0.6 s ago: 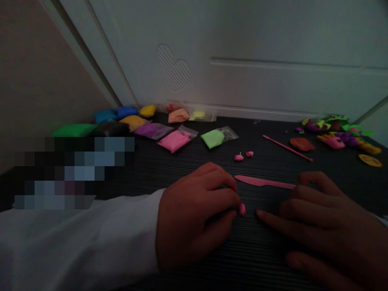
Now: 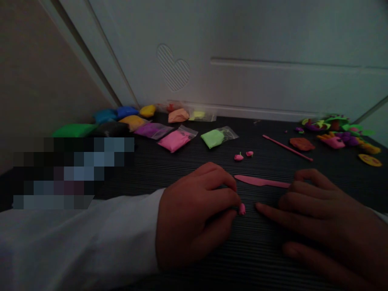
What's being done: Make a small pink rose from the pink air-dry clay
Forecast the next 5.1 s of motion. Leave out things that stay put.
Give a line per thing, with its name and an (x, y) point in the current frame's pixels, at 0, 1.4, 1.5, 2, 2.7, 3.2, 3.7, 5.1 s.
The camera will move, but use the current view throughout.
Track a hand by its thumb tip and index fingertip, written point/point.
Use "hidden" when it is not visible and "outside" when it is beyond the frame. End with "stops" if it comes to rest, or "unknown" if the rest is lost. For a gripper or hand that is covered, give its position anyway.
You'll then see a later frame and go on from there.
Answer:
right hand: (283, 240)/(256, 207) (285, 243)/(262, 217) (286, 242)/(263, 216) (292, 235)/(266, 217) (287, 230)/(267, 215) (284, 232)/(261, 206) (288, 234)/(262, 214) (282, 233)/(269, 226)

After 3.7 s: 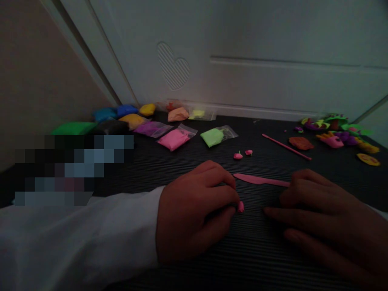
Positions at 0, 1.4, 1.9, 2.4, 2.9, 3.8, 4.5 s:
right hand: (285, 231)/(260, 212) (280, 230)/(267, 223) (279, 226)/(268, 225) (288, 216)/(270, 206) (293, 225)/(272, 221) (299, 224)/(274, 213) (293, 223)/(271, 210)

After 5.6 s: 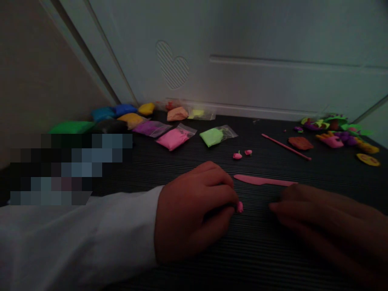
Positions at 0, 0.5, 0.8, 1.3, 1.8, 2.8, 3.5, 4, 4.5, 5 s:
right hand: (297, 224)/(273, 211) (294, 227)/(274, 215) (294, 226)/(271, 219) (293, 225)/(272, 216) (293, 222)/(270, 216) (293, 222)/(269, 213) (294, 222)/(269, 214) (296, 221)/(270, 209) (296, 221)/(273, 204) (302, 218)/(274, 204)

